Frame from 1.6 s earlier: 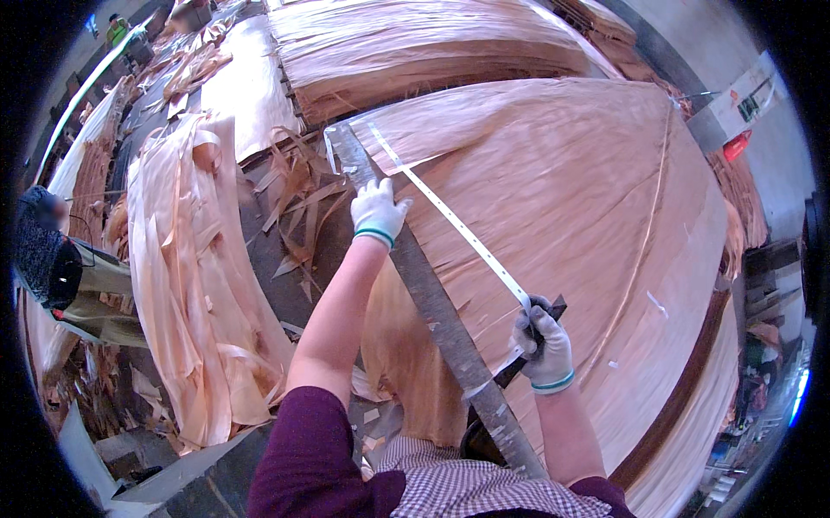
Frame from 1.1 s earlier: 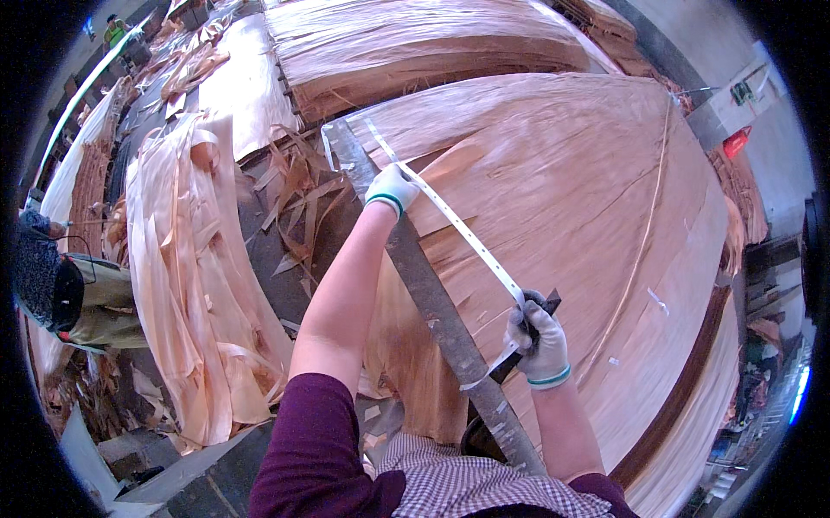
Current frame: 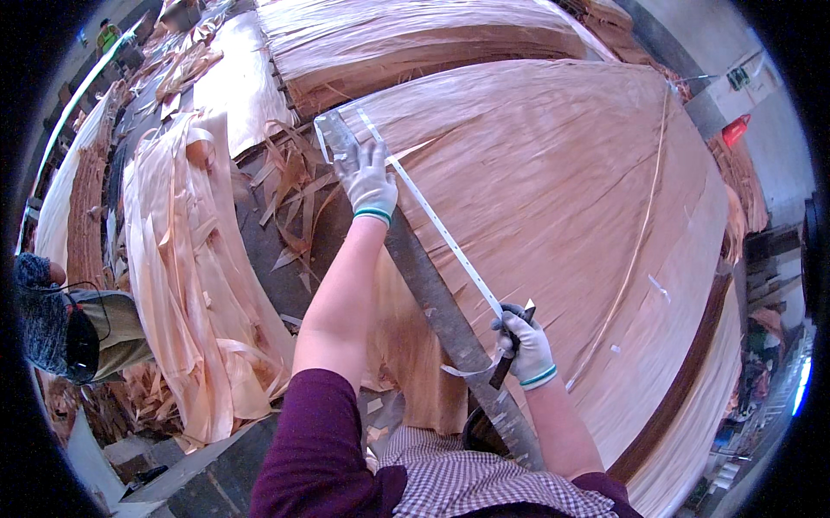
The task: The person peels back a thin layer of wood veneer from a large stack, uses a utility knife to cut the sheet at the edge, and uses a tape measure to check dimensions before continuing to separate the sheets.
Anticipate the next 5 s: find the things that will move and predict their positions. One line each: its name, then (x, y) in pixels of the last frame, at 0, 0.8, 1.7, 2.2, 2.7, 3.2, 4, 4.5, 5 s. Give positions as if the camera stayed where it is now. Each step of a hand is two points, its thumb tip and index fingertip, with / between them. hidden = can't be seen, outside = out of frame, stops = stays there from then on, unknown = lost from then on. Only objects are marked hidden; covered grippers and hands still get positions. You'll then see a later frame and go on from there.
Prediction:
black utility knife: (512, 347) (516, 331) (551, 433) (586, 458) (581, 470) (569, 495) (602, 477) (666, 405) (704, 339)
white perforated tape strip: (447, 240) (478, 285) (551, 394) (551, 406) (551, 406) (551, 406) hidden hidden hidden
left hand: (389, 171)/(379, 141) (460, 258)/(445, 225) (512, 365)/(509, 336) (546, 444)/(552, 417) (514, 336)/(494, 305) (564, 435)/(572, 414) (655, 398)/(659, 390) (690, 387)/(687, 386) (700, 326)/(695, 321)
right hand: (510, 315)/(501, 309) (501, 326)/(499, 330) (546, 436)/(542, 437) (582, 455)/(578, 458) (585, 453)/(579, 457) (571, 501)/(563, 496) (603, 478)/(598, 478) (618, 447)/(614, 451) (704, 336)/(701, 337)

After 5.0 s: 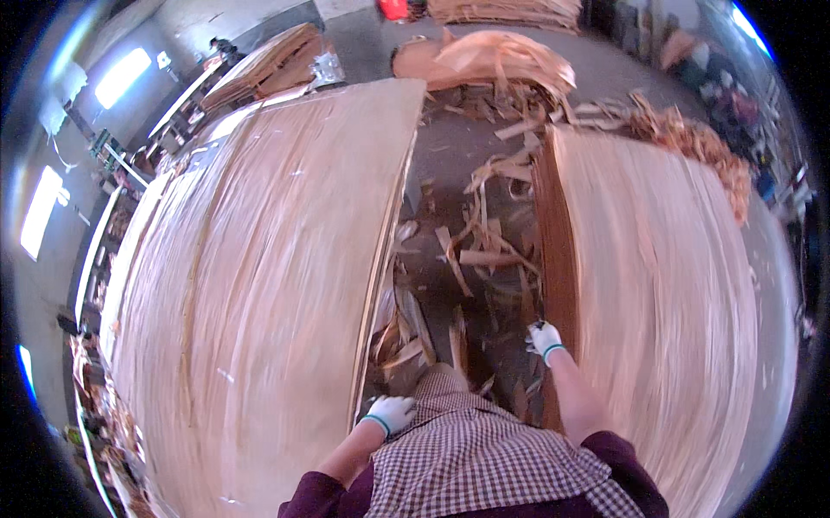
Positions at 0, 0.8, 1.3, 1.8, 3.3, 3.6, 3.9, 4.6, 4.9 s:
black utility knife: (539, 326) (489, 145) (466, 90) hidden hidden (259, 110) (251, 91) (257, 105) (277, 97)
long bamboo stick: (198, 246) (198, 246) (198, 246) (198, 246) (198, 246) (228, 123) (221, 109) (208, 134) (267, 108)
taped wood veneer sheet: (253, 285) (253, 285) (253, 285) (253, 285) (253, 285) (253, 285) (230, 127) (227, 92) (237, 76)
left hand: (416, 411)/(411, 404) (392, 119)/(380, 113) (378, 129)/(362, 130) (355, 105)/(343, 106) (295, 98)/(292, 102) (265, 107)/(262, 110) (245, 124)/(237, 127) (243, 98)/(238, 98) (231, 86)/(227, 85)
right hand: (530, 328)/(529, 329) (552, 223)/(554, 227) (464, 93)/(467, 96) (478, 89)/(480, 90) (257, 121)/(253, 123) (262, 105)/(259, 113) (253, 90)/(252, 91) (261, 104)/(260, 104) (278, 96)/(278, 99)

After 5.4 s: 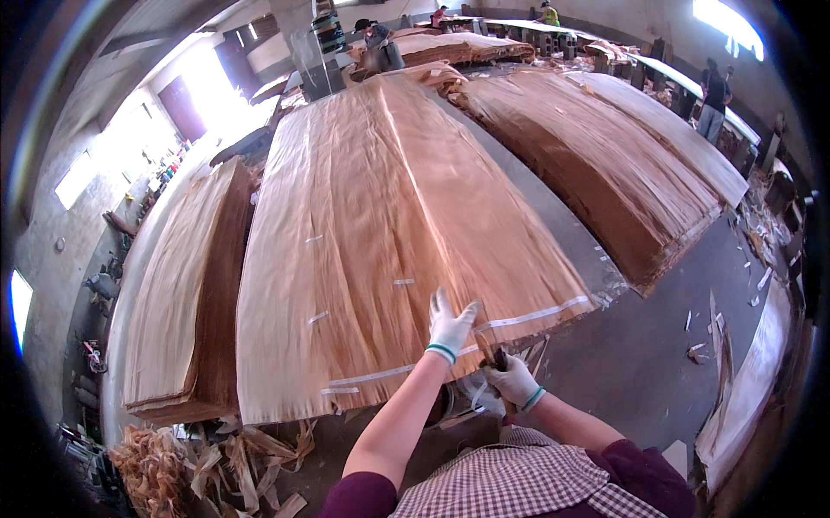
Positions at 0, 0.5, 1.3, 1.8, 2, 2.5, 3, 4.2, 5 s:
black utility knife: (501, 361) (368, 415) (263, 460) (246, 406) (242, 388) (199, 379) (179, 386) (186, 378) (190, 394)
long bamboo stick: (485, 350) (376, 414) (204, 480) (151, 450) (145, 432) (147, 421) (149, 415) hidden hidden
taped wood veneer sheet: (383, 240) (338, 274) (235, 312) (203, 312) (200, 307) (197, 313) (201, 316) (206, 316) (208, 319)
left hand: (475, 304)/(445, 287) (353, 364)/(352, 357) (152, 418)/(152, 411) (119, 391)/(118, 384) (117, 383)/(117, 377) (123, 380)/(123, 375) (132, 380)/(132, 374) (134, 377)/(135, 379) (138, 385)/(139, 386)
right hand: (484, 371)/(483, 372) (353, 428)/(352, 418) (258, 466)/(269, 463) (244, 397)/(241, 398) (235, 381)/(231, 384) (195, 374)/(196, 376) (176, 383)/(177, 386) (183, 375)/(188, 378) (188, 388)/(191, 390)

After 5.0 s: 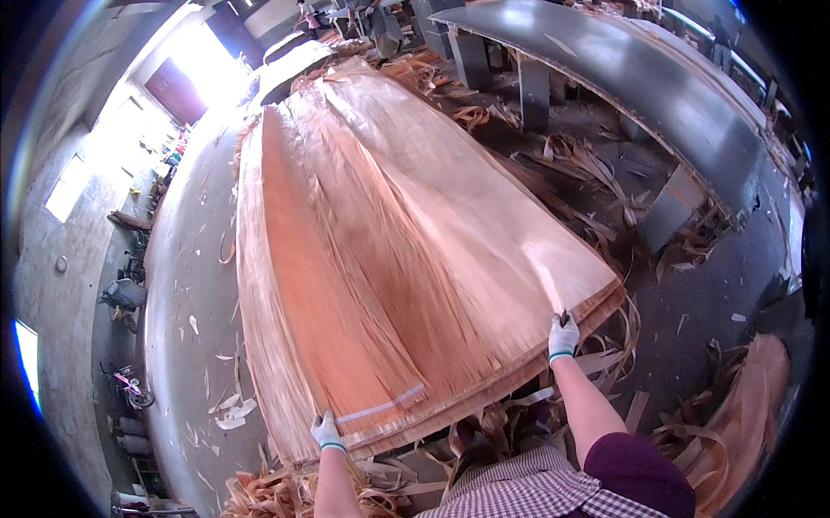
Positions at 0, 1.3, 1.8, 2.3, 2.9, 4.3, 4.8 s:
black utility knife: (564, 320) (544, 278) (591, 284) (595, 295) (583, 292) stops
right hand: (554, 313)/(555, 317) (543, 273)/(542, 268) (583, 276)/(587, 272) (585, 290)/(590, 284) (572, 291)/(577, 284) stops

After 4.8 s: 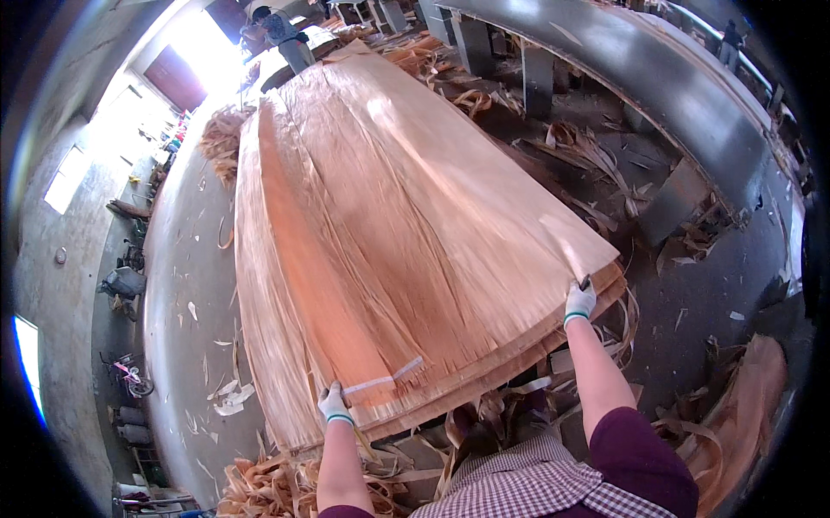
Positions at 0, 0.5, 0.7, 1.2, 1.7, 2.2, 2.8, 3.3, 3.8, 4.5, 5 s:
black utility knife: (584, 284) (570, 319) (575, 319) (586, 318) (517, 409) (421, 365) (379, 447) (324, 430) (502, 471) (559, 380) (648, 396)
long bamboo stick: (363, 443) (321, 471) (327, 467) (343, 458) (350, 450) (350, 450) (324, 367) (252, 327) (345, 305) (467, 229) (585, 206)
taped wood veneer sheet: (396, 233) (425, 278) (424, 288) (416, 318) (404, 306) (370, 310) (327, 354) (379, 232) stops
left hand: (335, 385)/(335, 387) (306, 413)/(303, 409) (311, 414)/(311, 413) (330, 415)/(319, 411) (413, 382)/(409, 382) (327, 392)/(325, 383) (252, 412)/(256, 407) (321, 467)/(308, 459) (391, 499)/(390, 493) (448, 463)/(443, 458) (481, 409)/(476, 415)
right hand: (574, 282)/(579, 279) (569, 299)/(570, 306) (578, 298)/(584, 307) (587, 295)/(586, 300) (513, 407)/(511, 408) (413, 371)/(422, 368) (374, 449)/(380, 447) (317, 436)/(324, 437) (491, 476)/(498, 469) (551, 397)/(553, 398) (636, 401)/(637, 400)

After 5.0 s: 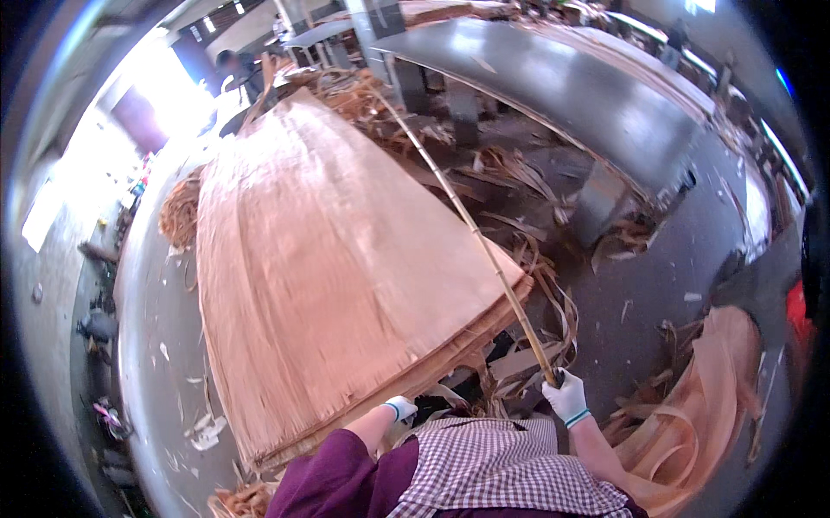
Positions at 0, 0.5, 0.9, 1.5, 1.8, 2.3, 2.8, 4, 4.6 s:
black utility knife: (558, 378) (651, 336) (689, 270) (732, 230) (734, 192) (737, 173) (733, 146) (708, 125) (710, 127)
long bamboo stick: (464, 218) (585, 194) (643, 151) (701, 136) (714, 135) (707, 117) (708, 104) (680, 100) (680, 106)
wrinkled wood veneer sheet: hidden hidden hidden (645, 89) (645, 89) (645, 89) (645, 89) (658, 108) (660, 115)
left hand: (415, 409)/(412, 416) (530, 346)/(524, 349) (619, 260)/(615, 263) (683, 224)/(678, 225) (664, 218)/(659, 225) (719, 159)/(717, 162) (701, 161)/(696, 164) (693, 122)/(690, 124) (689, 113)/(688, 116)
right hand: (544, 383)/(547, 382) (645, 338)/(645, 333) (685, 269)/(684, 269) (727, 226)/(727, 226) (731, 190)/(731, 191) (734, 171)/(734, 171) (731, 145)/(731, 146) (707, 125)/(706, 126) (710, 126)/(709, 128)

